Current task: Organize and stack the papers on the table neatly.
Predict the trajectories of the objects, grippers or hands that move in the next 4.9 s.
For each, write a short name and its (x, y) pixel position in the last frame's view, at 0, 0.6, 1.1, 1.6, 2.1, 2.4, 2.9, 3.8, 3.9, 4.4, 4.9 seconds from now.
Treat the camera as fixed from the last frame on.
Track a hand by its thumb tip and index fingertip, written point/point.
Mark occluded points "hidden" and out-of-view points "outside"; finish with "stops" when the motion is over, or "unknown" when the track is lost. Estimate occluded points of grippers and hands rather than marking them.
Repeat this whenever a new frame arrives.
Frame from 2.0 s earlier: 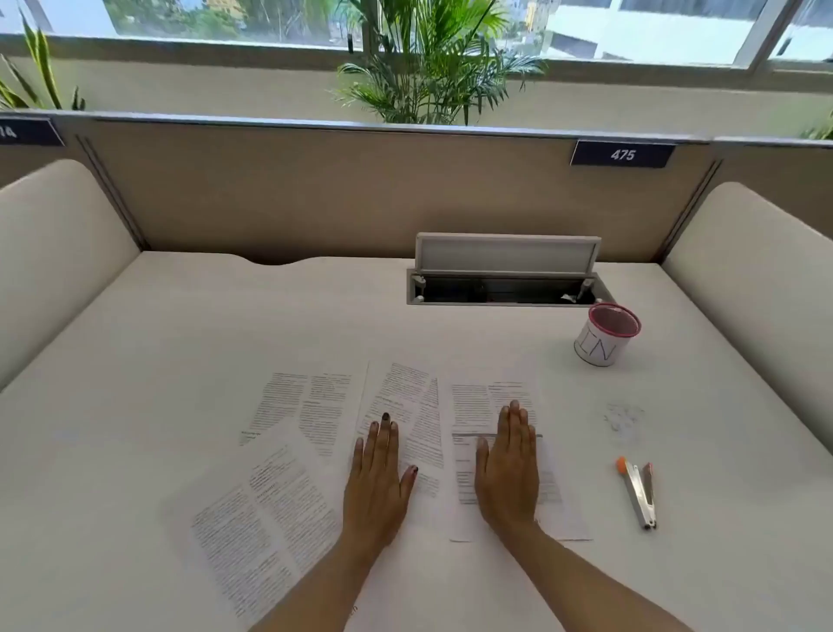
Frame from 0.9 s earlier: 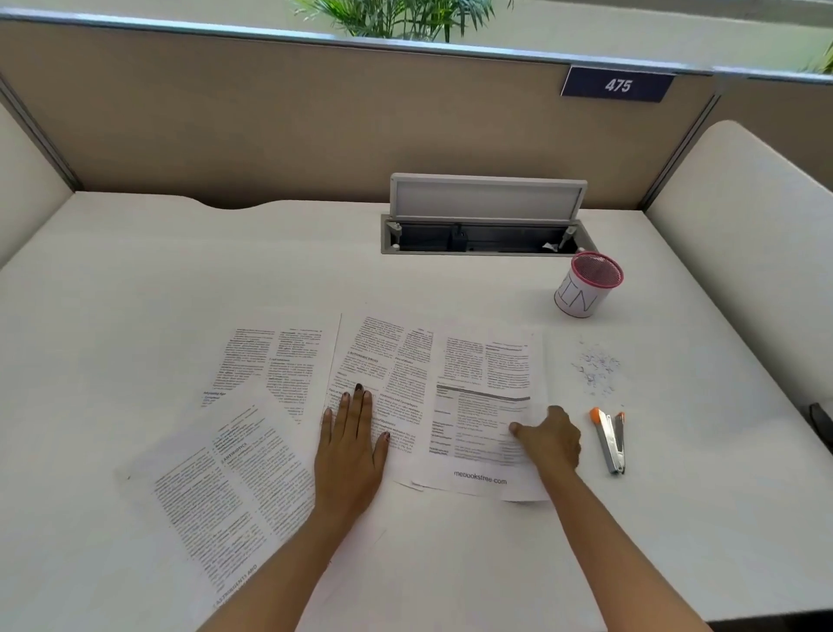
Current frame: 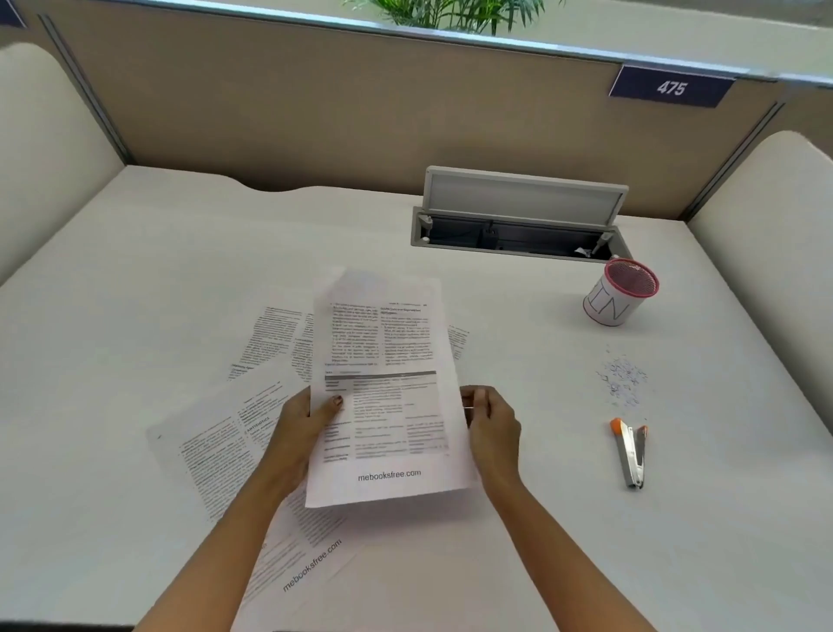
printed paper sheets: (458, 344) (458, 344) (448, 395) (457, 327) (349, 407) (351, 417) (371, 351) (322, 384) (306, 411) (264, 488) (260, 439)
printed sheet with a table: (384, 391) (337, 401) (339, 403) (328, 416) hidden hidden hidden hidden hidden hidden hidden
left hand: (343, 399)/(348, 385) (293, 416)/(300, 402) (297, 418)/(304, 406) (288, 427)/(297, 413) (277, 403)/(308, 407) (316, 430)/(316, 404) (317, 381)/(316, 370) (252, 398)/(259, 401) (232, 420)/(238, 420) (221, 489)/(193, 497) (207, 454)/(171, 450)
right hand: (483, 394)/(459, 396) (473, 433)/(473, 402) (477, 436)/(521, 429) (523, 376)/(522, 374) (428, 425)/(429, 428) (419, 436)/(429, 428) (435, 375)/(436, 377) (396, 385)/(398, 383) (377, 398)/(377, 395) (321, 451)/(326, 433) (344, 421)/(339, 403)

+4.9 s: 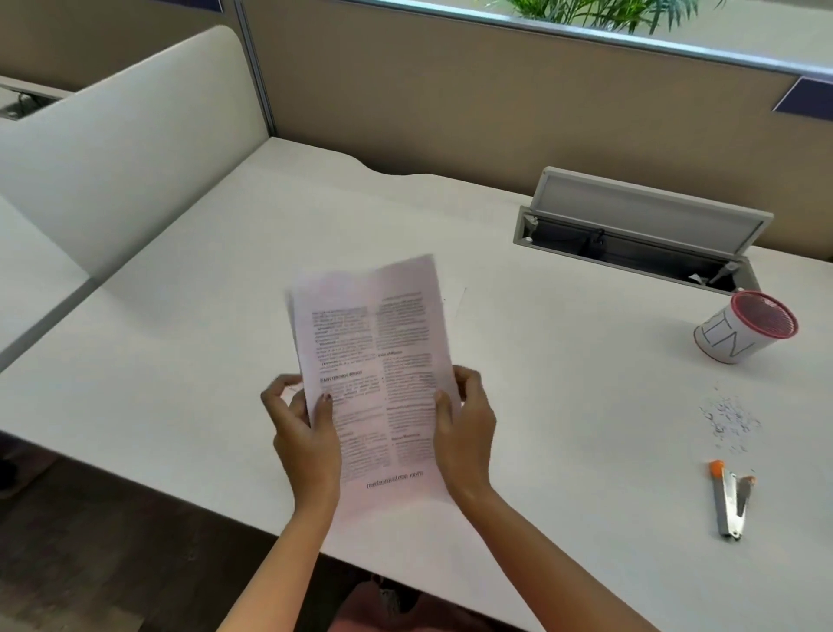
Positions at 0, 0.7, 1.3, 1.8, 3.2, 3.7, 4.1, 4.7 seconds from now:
printed paper sheets: (377, 388) (427, 345) (407, 342) (381, 347) (438, 276) (471, 324) (481, 317) (488, 326)
left hand: (326, 392)/(301, 381) (358, 382)/(359, 374) (350, 315)/(346, 311) (335, 325)/(323, 321) (392, 308)/(350, 260) (393, 295)/(399, 288) (408, 316)/(415, 304) (413, 344)/(421, 333)
right hand: (443, 393)/(443, 375) (482, 391)/(485, 386) (451, 369)/(458, 363) (416, 364)/(426, 352) (500, 321)/(511, 312) (524, 337)/(538, 339) (514, 350)/(534, 331) (517, 382)/(527, 370)

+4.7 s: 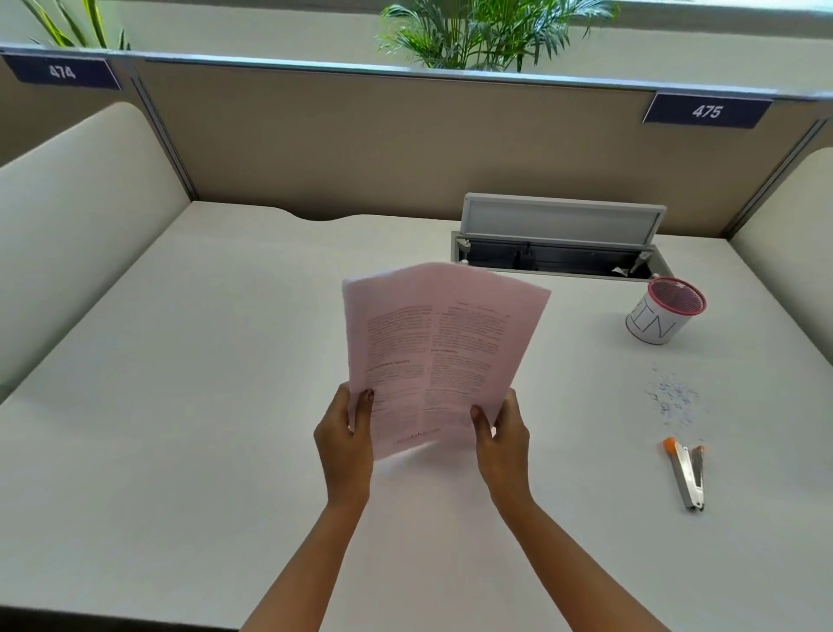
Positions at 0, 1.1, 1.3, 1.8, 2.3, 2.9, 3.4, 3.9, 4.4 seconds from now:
printed paper sheets: (436, 357) (461, 376) (459, 377) (458, 375) (458, 354) (448, 341) (477, 308) (471, 308) (458, 326)
left hand: (366, 390)/(372, 378) (345, 376)/(342, 361) (357, 378)/(362, 377) (365, 380)/(367, 374) (369, 372)/(367, 362) (368, 359)/(367, 348) (383, 346)/(365, 337) (406, 308)/(403, 311) (400, 330)/(399, 324)
right hand: (475, 406)/(481, 392) (562, 404)/(561, 393) (551, 404)/(554, 387) (535, 412)/(536, 396) (529, 407)/(529, 392) (532, 368)/(533, 359) (506, 349)/(509, 335) (509, 343)/(508, 335) (508, 353)/(508, 350)

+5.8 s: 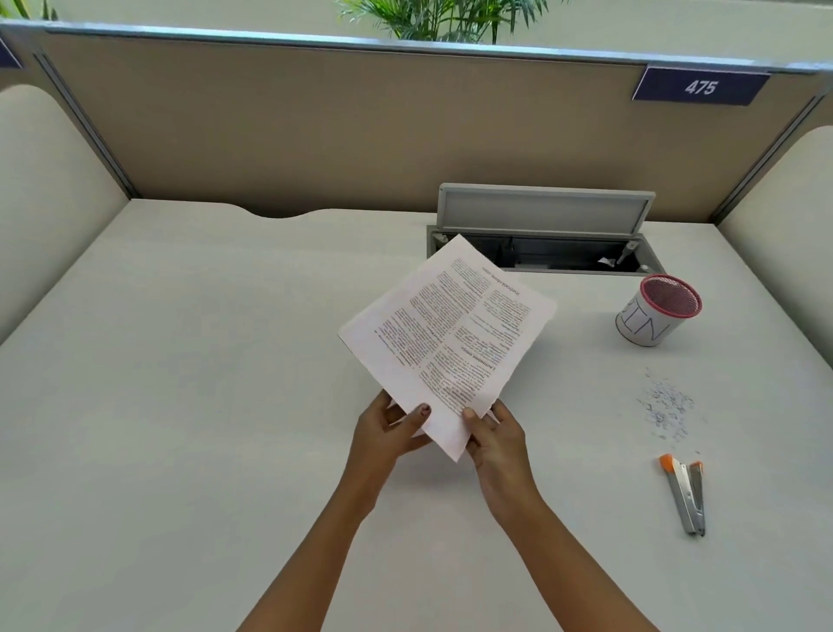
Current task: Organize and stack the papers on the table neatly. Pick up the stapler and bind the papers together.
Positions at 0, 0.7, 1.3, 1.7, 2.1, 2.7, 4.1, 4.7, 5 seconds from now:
printed paper sheets: (450, 339) (429, 342) (434, 340) (373, 366) (361, 367) (381, 368) (387, 376) stops
small orange-tipped stapler: (686, 495) (686, 495) (686, 495) (686, 495) (686, 495) (676, 481) (551, 487) (549, 475) (555, 472)
left hand: (425, 408)/(417, 380) (376, 428)/(369, 397) (299, 386)/(357, 369) (443, 411)/(404, 371) (446, 415)/(403, 367) (473, 423)/(431, 371) (489, 430)/(442, 383) (491, 438)/(437, 388) (488, 436)/(433, 385)
right hand: (464, 409)/(468, 384) (542, 365)/(535, 355) (555, 378)/(559, 374) (503, 398)/(507, 394) (495, 406)/(497, 401) (662, 451)/(661, 442) (557, 462)/(530, 467) (553, 456)/(539, 439) (555, 457)/(551, 432)

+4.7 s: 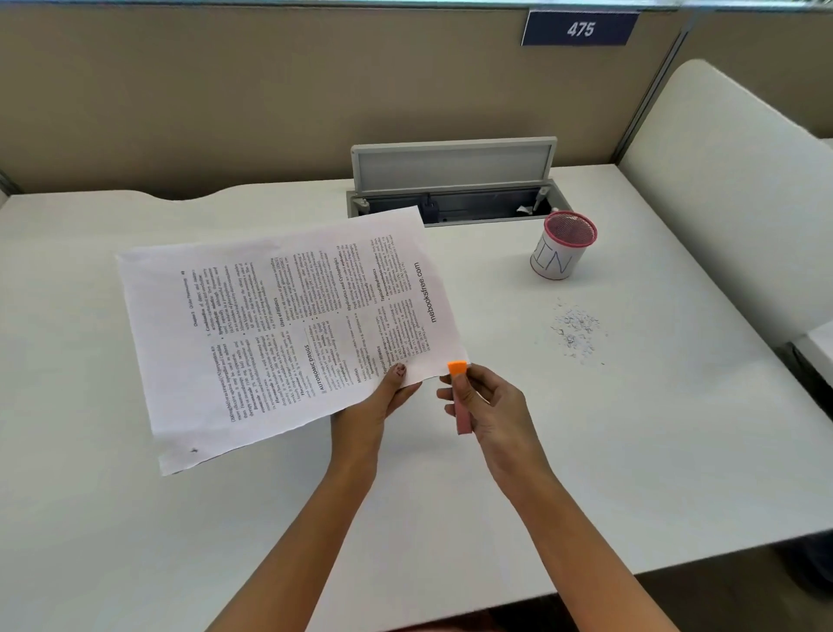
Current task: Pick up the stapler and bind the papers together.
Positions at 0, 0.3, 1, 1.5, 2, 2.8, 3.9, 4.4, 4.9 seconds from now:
printed paper sheets: (294, 332) (291, 330) (296, 314) (295, 314) (289, 317) (286, 318) (283, 303) stops
small orange-tipped stapler: (461, 396) (462, 390) (470, 379) (473, 376) (473, 378) (466, 389) (466, 370) (472, 365) (471, 365)
left hand: (402, 370)/(346, 332) (398, 368)/(342, 330) (405, 359)/(345, 318) (405, 356)/(344, 319) (402, 359)/(344, 317) (401, 355)/(346, 318) (400, 347)/(339, 307) stops
right hand: (454, 374)/(447, 365) (452, 373)/(453, 355) (460, 359)/(461, 345) (464, 356)/(463, 345) (477, 340)/(453, 353) (464, 359)/(444, 363) (459, 348)/(456, 336) (462, 345)/(461, 335) (464, 342)/(456, 336)

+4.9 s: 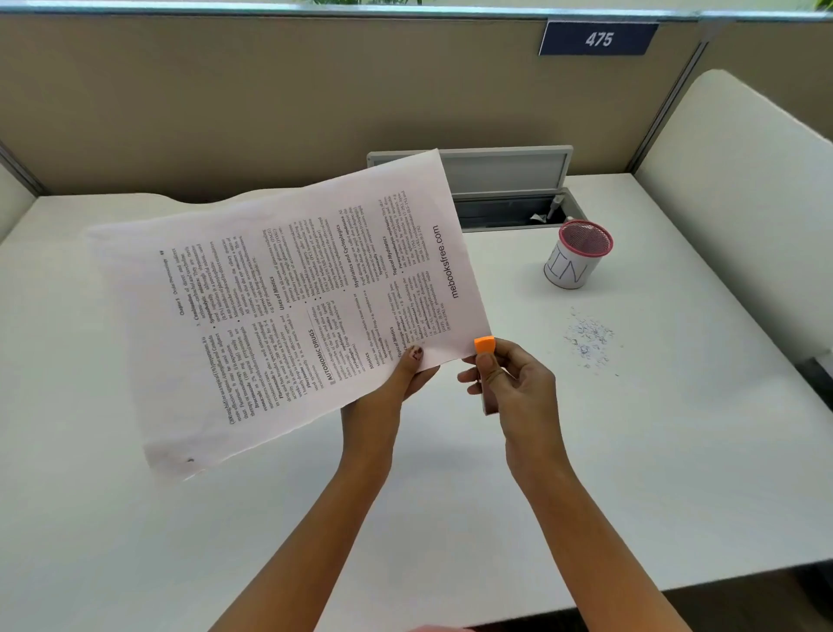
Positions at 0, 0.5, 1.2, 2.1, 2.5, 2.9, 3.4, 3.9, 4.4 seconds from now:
printed paper sheets: (299, 309) (297, 310) (309, 312) (317, 316) (310, 319) (305, 321) (340, 331) (352, 321) (361, 340)
small orange-tipped stapler: (487, 375) (490, 382) (508, 393) (533, 393) (570, 400) (567, 420) hidden hidden hidden
left hand: (416, 351)/(356, 314) (414, 356)/(352, 312) (422, 365)/(363, 318) (421, 372)/(367, 321) (416, 372)/(358, 322) (410, 369)/(356, 324) (416, 369)/(388, 319) (403, 363)/(408, 335) (381, 344)/(395, 338)
right hand: (479, 351)/(471, 344) (491, 350)/(459, 361) (507, 342)/(476, 379) (528, 354)/(516, 363) (559, 392)/(574, 384) (556, 410)/(577, 407) (532, 360)/(541, 337) (476, 344)/(477, 335) (472, 342)/(468, 348)

